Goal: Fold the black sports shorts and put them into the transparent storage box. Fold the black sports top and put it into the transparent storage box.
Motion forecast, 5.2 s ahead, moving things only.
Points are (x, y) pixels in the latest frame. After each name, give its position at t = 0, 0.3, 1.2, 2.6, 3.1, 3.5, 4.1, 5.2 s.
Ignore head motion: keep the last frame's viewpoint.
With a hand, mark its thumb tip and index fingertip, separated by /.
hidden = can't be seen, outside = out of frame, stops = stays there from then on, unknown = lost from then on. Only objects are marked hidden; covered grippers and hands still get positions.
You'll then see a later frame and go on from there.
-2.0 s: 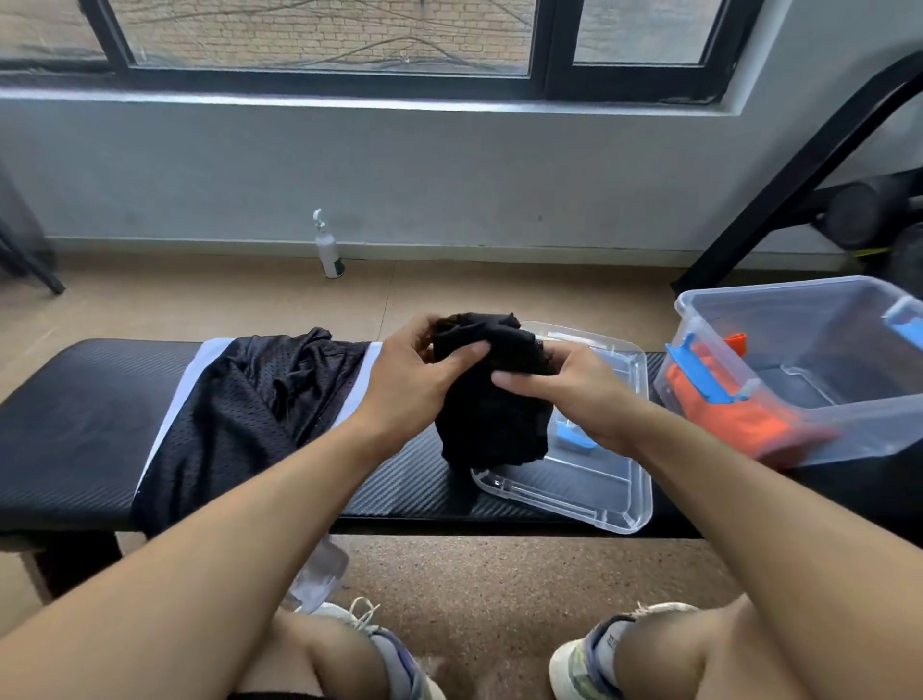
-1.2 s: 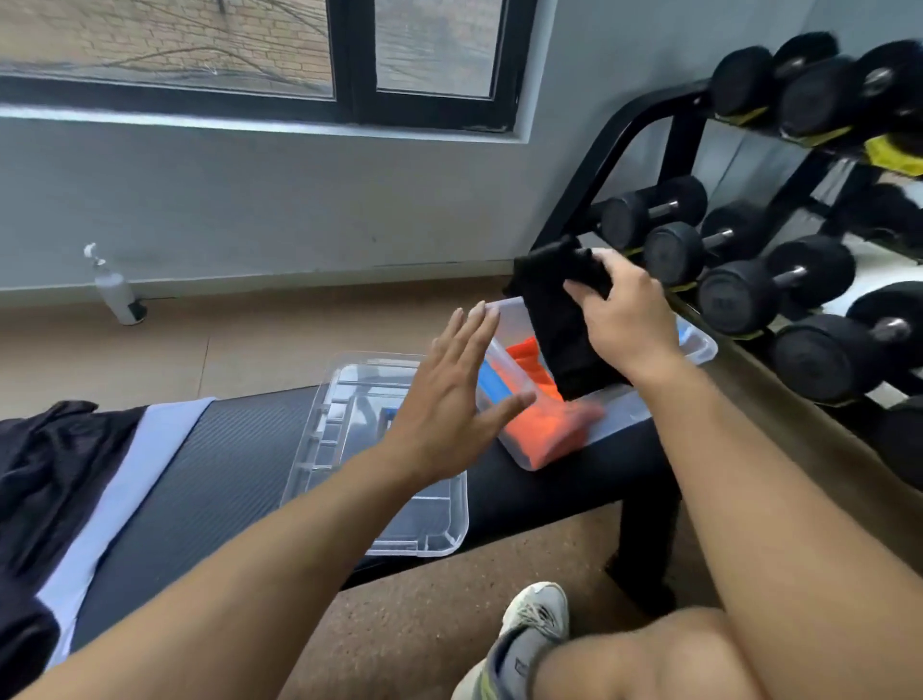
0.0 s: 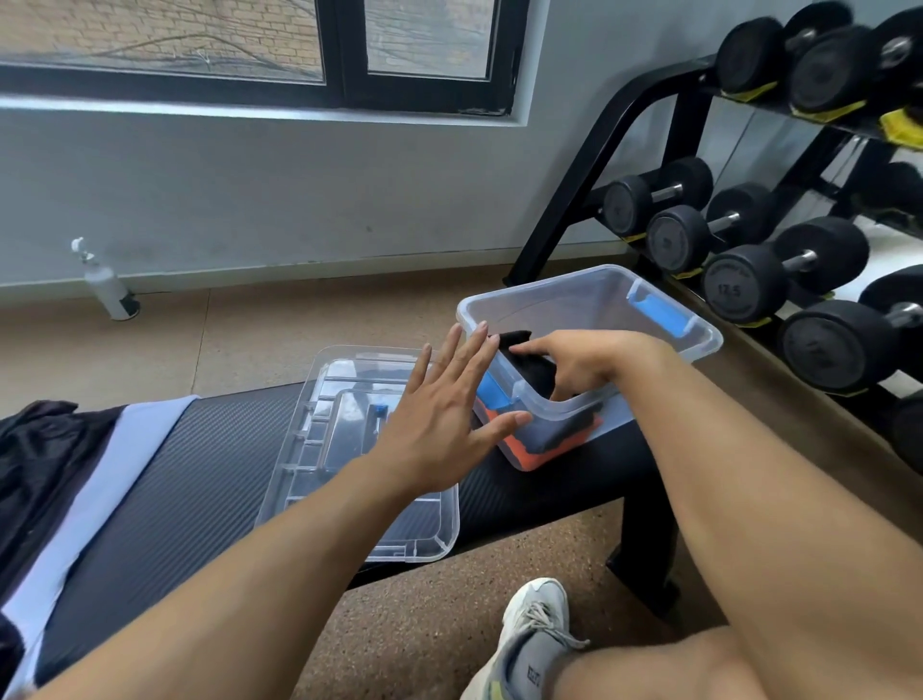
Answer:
black sports shorts: (545, 393) (542, 390) (327, 483) stops
black mesh sports top: (43, 479) (43, 479) outside outside (172, 540) (185, 533) (120, 522) (93, 571)
left hand: (523, 408)/(496, 330) (507, 409)/(481, 330) (34, 510)/outside outside (69, 541)/(6, 533) (57, 570)/(47, 563) outside (196, 503)/(167, 483)
right hand: (552, 406)/(513, 343) (547, 391)/(503, 325) (107, 483)/(68, 415) (41, 437)/(50, 406) (295, 415)/(306, 383) (288, 414)/(302, 411) (301, 368)/(324, 363) (189, 455)/(192, 457)

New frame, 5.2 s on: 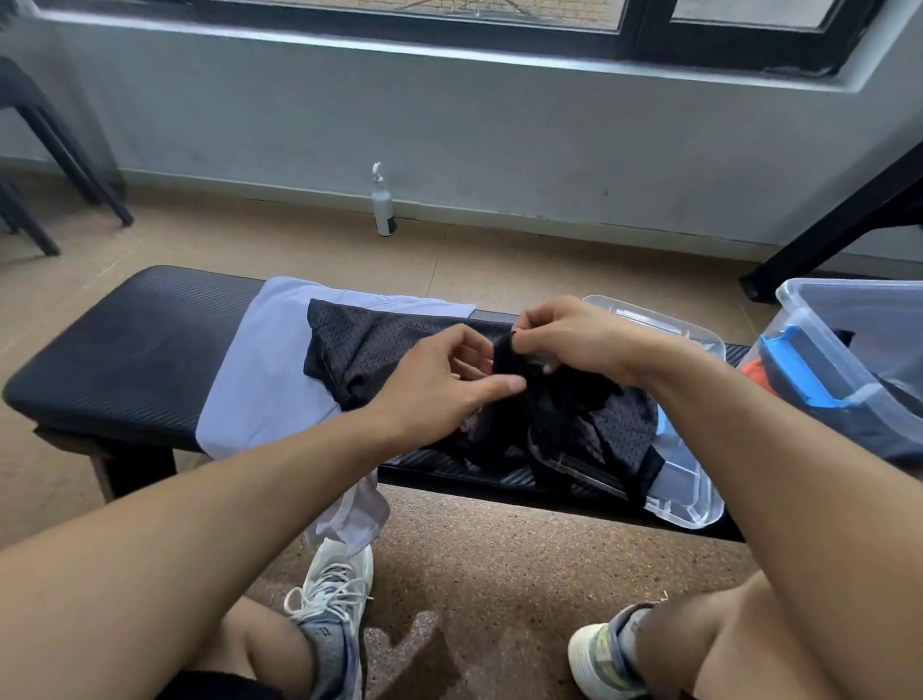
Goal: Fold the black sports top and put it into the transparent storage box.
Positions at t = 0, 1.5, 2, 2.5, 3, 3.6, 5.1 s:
black mesh sports top: (512, 404) (499, 379) (507, 365) (492, 370) (504, 353) (499, 380) (452, 396)
left hand: (525, 387)/(497, 364) (440, 426)/(438, 380) (438, 412)/(416, 391) (388, 301)/(393, 327) (364, 264)/(365, 252) (472, 408)/(447, 379) (286, 279)/(290, 299)
right hand: (511, 349)/(518, 350) (539, 321)/(566, 308) (606, 280)/(601, 254) (568, 378)/(549, 349) (580, 242)/(577, 253) (531, 313)/(536, 339) (549, 368)/(578, 337)

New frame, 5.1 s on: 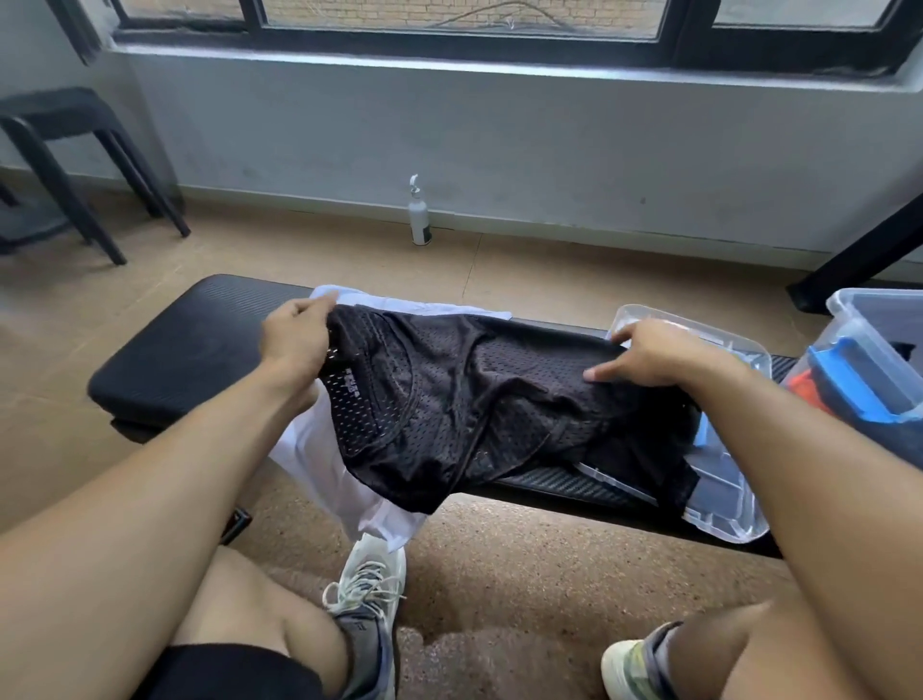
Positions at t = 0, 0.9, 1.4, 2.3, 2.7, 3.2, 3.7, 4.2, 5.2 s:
black mesh sports top: (490, 401) (516, 392) (536, 417) (556, 405) (556, 407) (558, 410) (549, 409) (566, 386) (509, 415)
left hand: (337, 288)/(340, 306) (359, 295)/(387, 273) (419, 284)/(374, 299) (433, 314)/(389, 339) (431, 397)/(408, 372) (428, 420)/(410, 398) (468, 337)/(414, 347) (400, 367)/(366, 355) (484, 329)/(487, 328)
right hand: (586, 376)/(615, 345) (590, 441)/(583, 418) (592, 354)/(608, 349) (649, 369)/(633, 394) (620, 356)/(645, 343) (697, 323)/(666, 308) (590, 384)/(610, 353) (756, 242)/(737, 246) (501, 323)/(499, 327)

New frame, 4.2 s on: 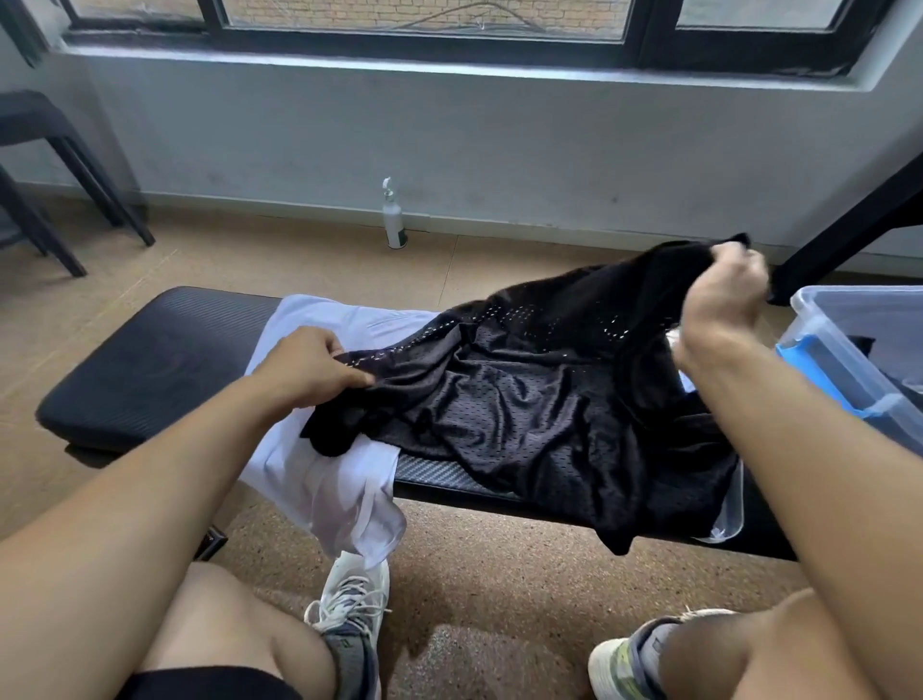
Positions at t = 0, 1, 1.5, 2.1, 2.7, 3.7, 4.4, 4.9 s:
black mesh sports top: (541, 393) (482, 426) (497, 443) (564, 445) (574, 419) (474, 247) (469, 240) (545, 263)
left hand: (372, 379)/(335, 368) (454, 339)/(458, 338) (454, 362)/(482, 353) (457, 427)/(463, 402) (514, 374)/(527, 365) (293, 99)/(257, 83) outside outside
right hand: (721, 243)/(703, 247) (472, 332)/(470, 336) (455, 334)/(465, 336) (574, 412)/(567, 399) (619, 294)/(623, 282) outside outside outside

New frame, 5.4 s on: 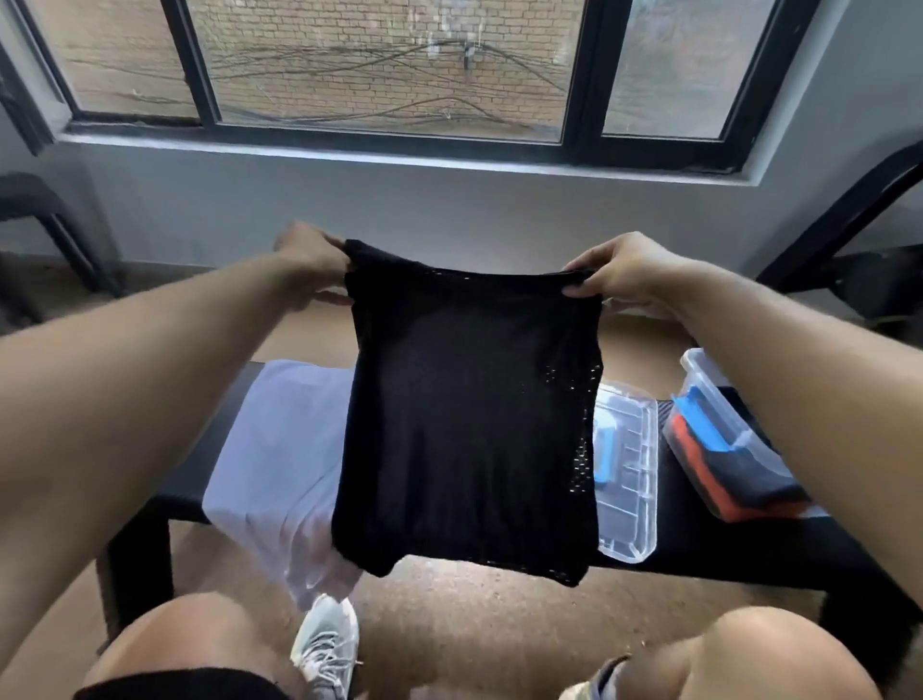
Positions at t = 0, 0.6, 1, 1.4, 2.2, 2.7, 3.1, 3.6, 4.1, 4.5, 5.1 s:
black mesh sports top: (473, 411) (452, 379) (438, 438) (423, 443) (452, 455) (448, 453) (458, 452) (454, 451) (424, 444) (436, 481) (420, 469)
left hand: (354, 274)/(364, 266) (366, 255)/(376, 254) (336, 360)/(344, 357) (280, 457)/(297, 458) (455, 431)/(444, 394) (483, 444)/(474, 400) (488, 461)/(478, 407) (499, 487)/(484, 424) (495, 449)/(494, 421) (415, 478)/(458, 470) (519, 467)/(465, 431)
right hand: (562, 295)/(559, 282) (532, 273)/(533, 258) (513, 391)/(507, 379) (491, 487)/(485, 479) (523, 399)/(524, 393) (526, 402)/(517, 403) (559, 390)/(551, 408) (531, 402)/(537, 407) (502, 383)/(496, 361) (510, 448)/(487, 427) (483, 417)/(485, 414)

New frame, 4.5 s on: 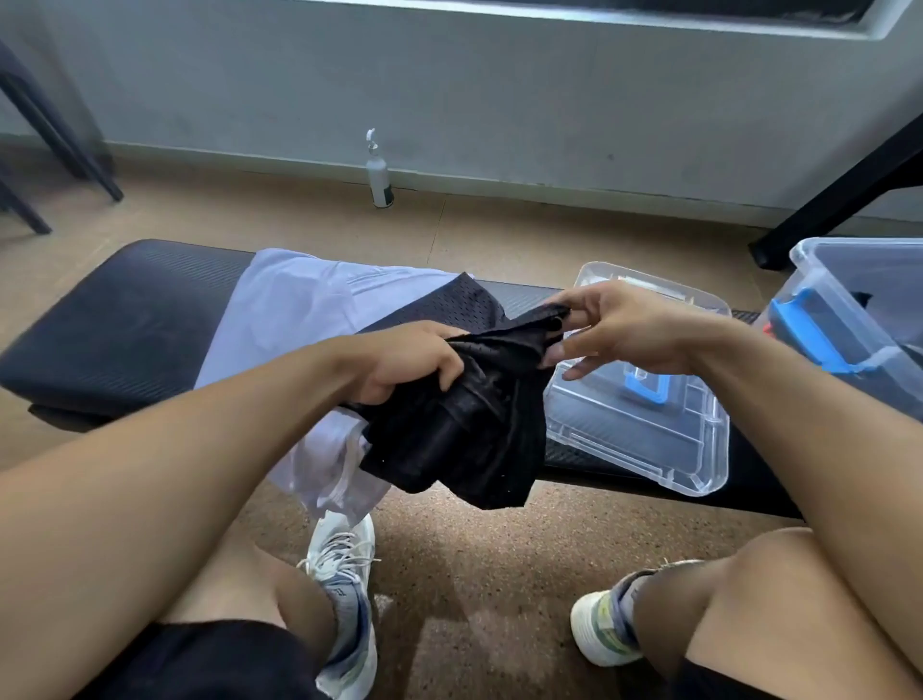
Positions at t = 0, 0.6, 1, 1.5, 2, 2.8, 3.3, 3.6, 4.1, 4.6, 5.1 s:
black mesh sports top: (461, 397) (442, 381) (446, 384) (456, 396) (438, 391) (445, 372) (441, 361) (443, 366) (451, 355) (477, 347) (532, 377)
left hand: (435, 392)/(488, 385) (567, 384)/(498, 337) (480, 372)/(497, 343) (428, 395)/(454, 376) (484, 402)/(473, 348) (344, 344)/(383, 301) (356, 323)/(369, 275) (345, 324)/(346, 267) (355, 318)/(350, 321) (383, 290)/(391, 285) (533, 369)/(537, 343)
right hand: (555, 361)/(526, 334) (523, 320)/(527, 316) (547, 309)/(527, 305) (496, 361)/(476, 283) (500, 328)/(516, 324) (492, 317)/(496, 308) (495, 301)/(493, 290) (484, 316)/(492, 283) (499, 291)/(507, 274) (543, 297)/(540, 254) (593, 330)/(583, 296)

